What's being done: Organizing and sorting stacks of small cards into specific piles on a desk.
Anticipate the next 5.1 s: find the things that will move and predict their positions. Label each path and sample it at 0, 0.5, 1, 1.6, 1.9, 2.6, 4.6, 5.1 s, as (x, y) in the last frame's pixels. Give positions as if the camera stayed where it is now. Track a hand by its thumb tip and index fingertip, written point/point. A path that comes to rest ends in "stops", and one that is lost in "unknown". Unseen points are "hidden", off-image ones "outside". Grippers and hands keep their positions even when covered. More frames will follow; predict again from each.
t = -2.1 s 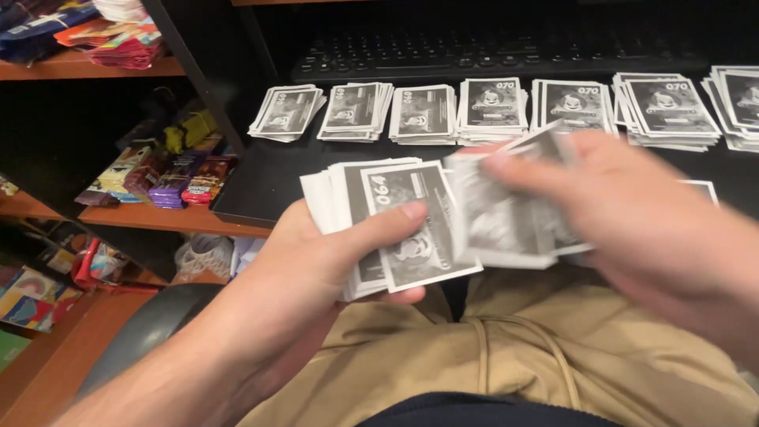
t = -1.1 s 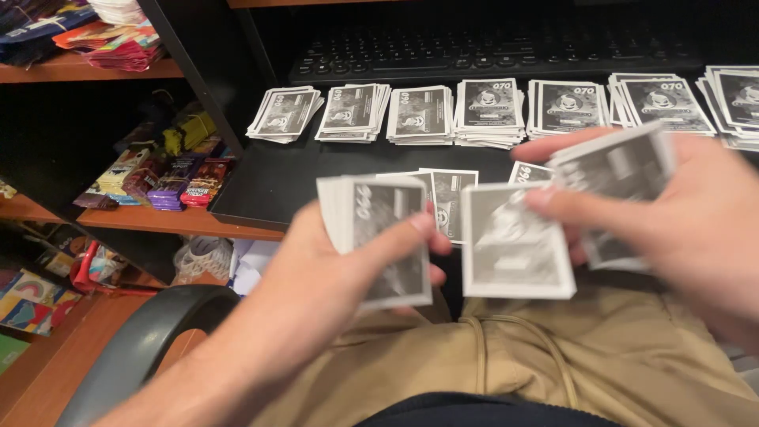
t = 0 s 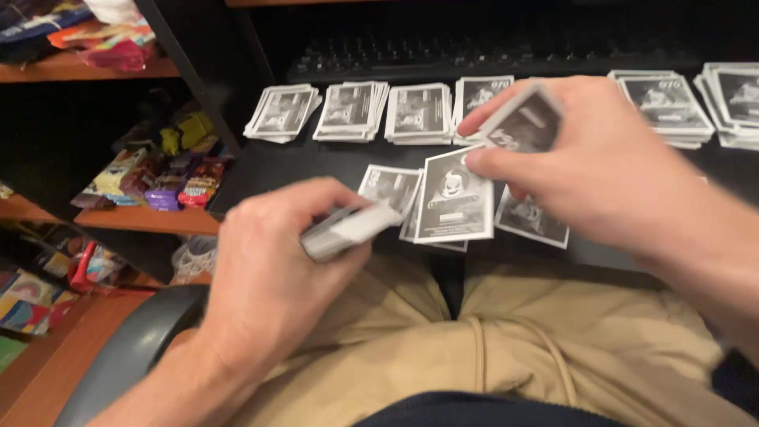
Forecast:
thick stack of numbered cards: (350, 230) (374, 231) (415, 227) (467, 226) (500, 240) (549, 236) (468, 212) (418, 180)
small bunch of 064 cards: (522, 125) (503, 123) (610, 198) hidden hidden (733, 201) (646, 183) (528, 48)
card numbered 062: (389, 190) (407, 197) hidden hidden hidden hidden (533, 174) (492, 75)
card numbered 063: (455, 196) (450, 202) (461, 205) (518, 198) (538, 206) (589, 214) hidden hidden
card numbered 066: (534, 217) (534, 217) (532, 205) (536, 225) (556, 206) hidden hidden hidden
card numbered 069: (687, 193) (687, 193) (687, 193) (687, 193) (675, 222) (629, 221) hidden hidden
card numbered 066: hidden hidden hidden hidden hidden hidden (476, 207) (435, 174)
left hand: (366, 240)/(371, 219) (412, 251)/(388, 221) (414, 252)/(418, 212) (469, 236)/(473, 211) (515, 299)/(497, 225) (557, 272)/(549, 208) (553, 151)/(597, 169) (447, 162)/(467, 156)
right hand: (468, 167)/(460, 150) (488, 153)/(470, 133) (543, 222)/(545, 191) (560, 206)/(560, 121) (683, 216)/(696, 152) (647, 210)/(667, 133) (529, 241)/(541, 168) (477, 120)/(498, 83)

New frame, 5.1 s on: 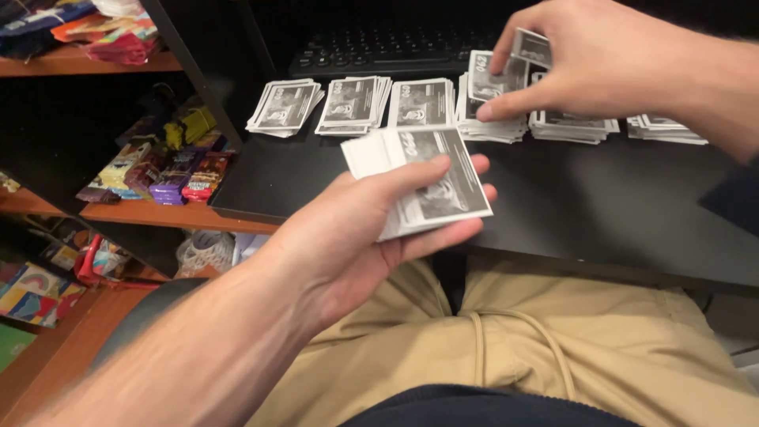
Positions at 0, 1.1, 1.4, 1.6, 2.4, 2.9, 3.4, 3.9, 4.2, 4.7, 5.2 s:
thick stack of numbered cards: (421, 180) (399, 206) (353, 210) (309, 210) (283, 218) (301, 234) (293, 230) (289, 234) (294, 208) (389, 243) (344, 186)
small bunch of 064 cards: (531, 47) (600, 129) (496, 120) (464, 122) (392, 128) (503, 78) (455, 89) (424, 131) (564, 58) (643, 137) (580, 136)
card numbered 062: (496, 75) (484, 96) stops
card numbered 066: (439, 176) (518, 211) (518, 211) (518, 211) (518, 211) (518, 211) (518, 211) (518, 211) (518, 211) (518, 211) (514, 227)
card numbered 064: hidden (426, 197) (426, 182) (421, 187) (414, 213) (414, 213) (414, 213) (414, 213) (414, 213) hidden hidden
card numbered 061: hidden hidden hidden (327, 202) (358, 195) (358, 195) (358, 195) (358, 195) (358, 195) (358, 195) (376, 195)
card numbered 063: hidden hidden hidden hidden (311, 210) (426, 151) (399, 164) (389, 191) (400, 171) stops
card numbered 068: hidden hidden hidden hidden (262, 201) (322, 231) (314, 227) (310, 231) (314, 204) (538, 197) hidden
left hand: (450, 163)/(471, 156) (448, 187)/(440, 171) (397, 190)/(412, 178) (352, 192)/(355, 178) (332, 199)/(334, 179) (339, 225)/(347, 216) (331, 219)/(340, 205) (330, 222)/(337, 208) (336, 204)/(346, 186) (441, 235)/(453, 212) (396, 199)/(405, 191)
right hand: (480, 121)/(501, 83) (525, 172)/(534, 122) (435, 156)/(438, 109) (427, 167)/(424, 114) (337, 163)/(348, 130) (444, 122)/(453, 88) (415, 138)/(413, 100) (406, 166)/(398, 131) (498, 76)/(492, 59) (552, 176)/(556, 137) (524, 183)/(522, 164)

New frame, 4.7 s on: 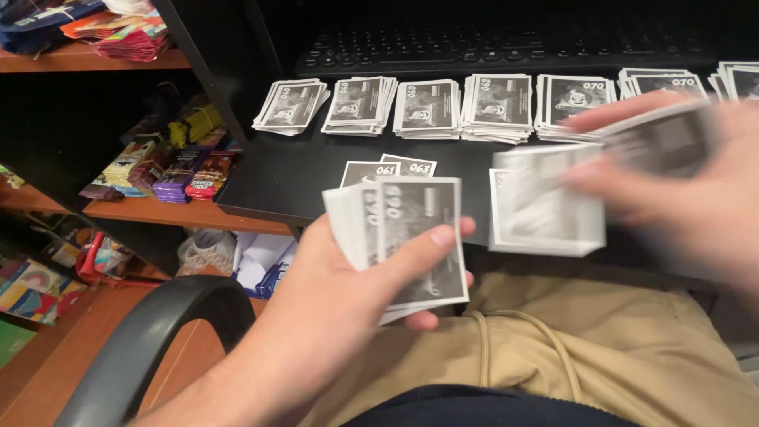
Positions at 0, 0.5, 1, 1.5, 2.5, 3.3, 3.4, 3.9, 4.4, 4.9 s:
thick stack of numbered cards: (401, 246) (356, 187) (364, 217) (385, 189) (380, 161) (402, 113) (408, 112) (486, 150) (505, 170) (515, 188)
small bunch of 064 cards: (658, 140) (593, 138) (512, 143) (510, 135) (519, 137) (637, 106) (660, 100) (708, 73) (687, 107) (687, 43)
card numbered 066: (498, 196) (530, 231) (463, 205) (460, 202) (459, 232) (521, 209) (533, 201) (575, 213) hidden hidden
card numbered 061: (370, 173) (387, 186) (402, 197) (419, 197) (447, 198) (524, 148) (540, 140) (560, 125) (570, 135) (618, 77)
card numbered 063: (409, 167) (409, 167) (414, 179) (419, 154) (459, 153) (548, 105) (568, 92) hidden hidden hidden
left hand: (455, 238)/(465, 214) (408, 201)/(416, 193) (401, 256)/(390, 208) (416, 191)/(406, 198) (419, 170)/(397, 169) (409, 144)/(403, 108) (407, 138)/(411, 110) (528, 38)/(575, 106) (580, 72)/(594, 126) (537, 157)/(557, 167)
right hand: (564, 179)/(568, 139) (535, 186)/(532, 166) (471, 191)/(472, 171) (465, 183)/(464, 161) (472, 175)/(467, 144) (549, 129)/(563, 94) (568, 113)/(586, 78) (580, 95)/(580, 62) (556, 171)/(587, 108) (590, 130)/(622, 79)

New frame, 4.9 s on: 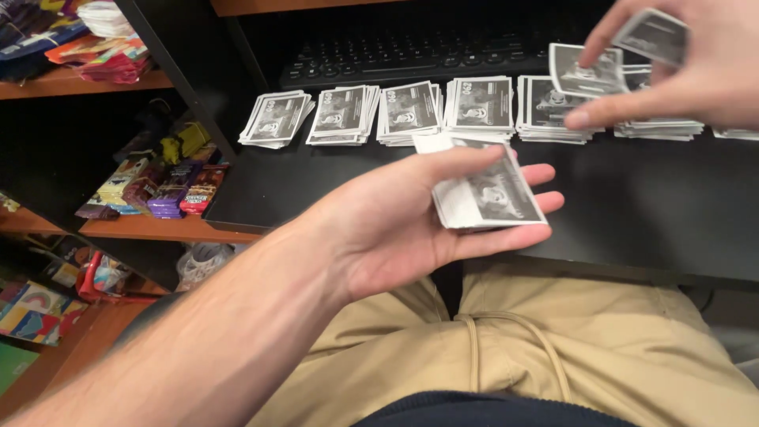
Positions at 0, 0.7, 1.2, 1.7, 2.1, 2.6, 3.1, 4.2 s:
thick stack of numbered cards: (486, 184) (407, 186) (347, 211) (376, 220) (449, 216) (426, 211) (352, 224) (372, 222)
small bunch of 064 cards: (652, 36) (600, 121) (500, 101) (530, 153) (710, 124) (581, 159) (517, 124) (576, 96)
card numbered 061: (587, 71) (548, 95) stops
card numbered 065: (498, 184) (518, 187) (518, 209) stops
card numbered 062: hidden (426, 184) (427, 168) hidden hidden hidden (412, 203) (412, 203)
card numbered 068: hidden hidden (347, 209) (408, 212) (609, 186) (594, 199) (568, 222) (568, 222)
card numbered 064: hidden hidden hidden hidden (474, 210) (497, 204) (474, 182) (449, 214)
card numbered 063: hidden hidden hidden hidden hidden (425, 191) (361, 222) (492, 165)
left hand: (503, 152)/(527, 161) (448, 166)/(462, 155) (379, 195)/(395, 180) (429, 207)/(437, 187) (486, 210)/(489, 204) (498, 203)/(497, 185) (396, 215)/(413, 201) (401, 234)/(379, 225)
right hand: (565, 124)/(593, 73) (524, 163)/(528, 115) (436, 151)/(441, 101) (459, 184)/(461, 141) (624, 168)/(637, 118) (506, 167)/(498, 141) (467, 171)/(474, 140) (497, 144)/(512, 117)

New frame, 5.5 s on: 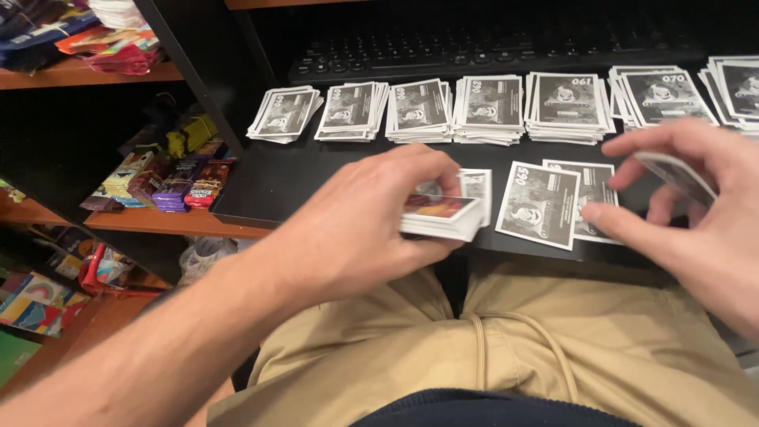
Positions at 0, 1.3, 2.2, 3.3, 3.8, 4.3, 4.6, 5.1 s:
thick stack of numbered cards: (439, 216) (465, 181) (482, 198) (518, 199) (515, 214) (529, 193) (514, 216) (521, 217)
small bunch of 064 cards: (676, 178) (602, 234) (631, 208) (718, 151) (738, 115) (756, 83) (713, 143) (734, 125)
card numbered 065: (538, 206) (551, 227) hidden hidden hidden hidden hidden hidden
card numbered 062: hidden hidden (555, 177) (644, 153) (649, 113) (652, 91) stops
card numbered 068: (589, 199) (596, 252) hidden hidden hidden hidden hidden hidden
card numbered 069: hidden hidden hidden (547, 187) (542, 208) (591, 185) (621, 195) (622, 223)
card numbered 062: hidden hidden hidden hidden hidden (504, 169) (545, 208) (563, 213)
left hand: (454, 240)/(447, 208) (497, 198)/(491, 196) (542, 97)/(554, 164) (617, 131)/(635, 143) (538, 190)/(567, 202) (581, 181)/(566, 156) (555, 204)/(571, 180) (568, 217)/(554, 195)
right hand: (585, 209)/(605, 157) (553, 277)/(520, 183) (559, 223)/(525, 133) (620, 189)/(607, 132) unknown

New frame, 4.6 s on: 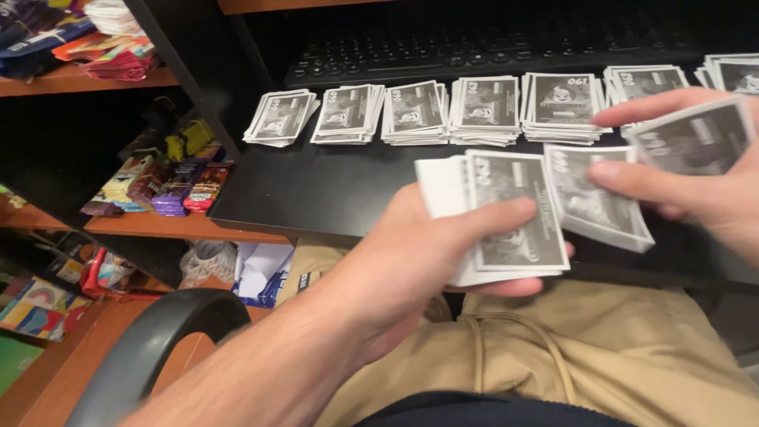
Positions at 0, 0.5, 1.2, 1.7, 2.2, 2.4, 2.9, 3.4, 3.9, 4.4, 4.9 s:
thick stack of numbered cards: (496, 217) (503, 218) (350, 226) (362, 235) (365, 235) (367, 240) (357, 217) (374, 234) (425, 218) (471, 231) (527, 222)
small bunch of 064 cards: (694, 140) (712, 122) (487, 123) (587, 133) (572, 121) (550, 134) (504, 156) (503, 146) (577, 171) (645, 136) (656, 200)
card numbered 069: (596, 196) (595, 223) (595, 223) (595, 223) (595, 223) (595, 223) (595, 223) (595, 223) (595, 223) (595, 223) (560, 224)
card numbered 062: (517, 211) (535, 215) (415, 206) (415, 206) (415, 206) (415, 206) (415, 206) (415, 206) (444, 210) (482, 196) hidden
card numbered 066: hidden (466, 200) (376, 225) (513, 197) (514, 224) (514, 224) (514, 224) (514, 224) (500, 211) hidden hidden
card numbered 064: hidden hidden (329, 209) (390, 227) (485, 180) (490, 193) (466, 181) (441, 170) (492, 207) hidden hidden
card numbered 063: hidden hidden hidden hidden (382, 232) (384, 240) (430, 214) (468, 206) (473, 220) hidden hidden
left hand: (533, 205)/(552, 181) (546, 218)/(537, 196) (384, 214)/(390, 185) (389, 222)/(402, 211) (399, 217)/(417, 201) (404, 228)/(414, 216) (430, 223)/(423, 207) (406, 254)/(398, 231) (439, 260)/(428, 210) (462, 260)/(464, 226) (526, 226)/(511, 222)
right hand: (590, 168)/(595, 124) (589, 148)/(620, 78) (415, 150)/(430, 97) (525, 177)/(531, 109) (489, 163)/(496, 122) (494, 175)/(494, 132) (438, 187)/(442, 144) (463, 189)/(464, 145) (527, 191)/(522, 156) (572, 151)/(570, 123) (588, 215)/(590, 152)

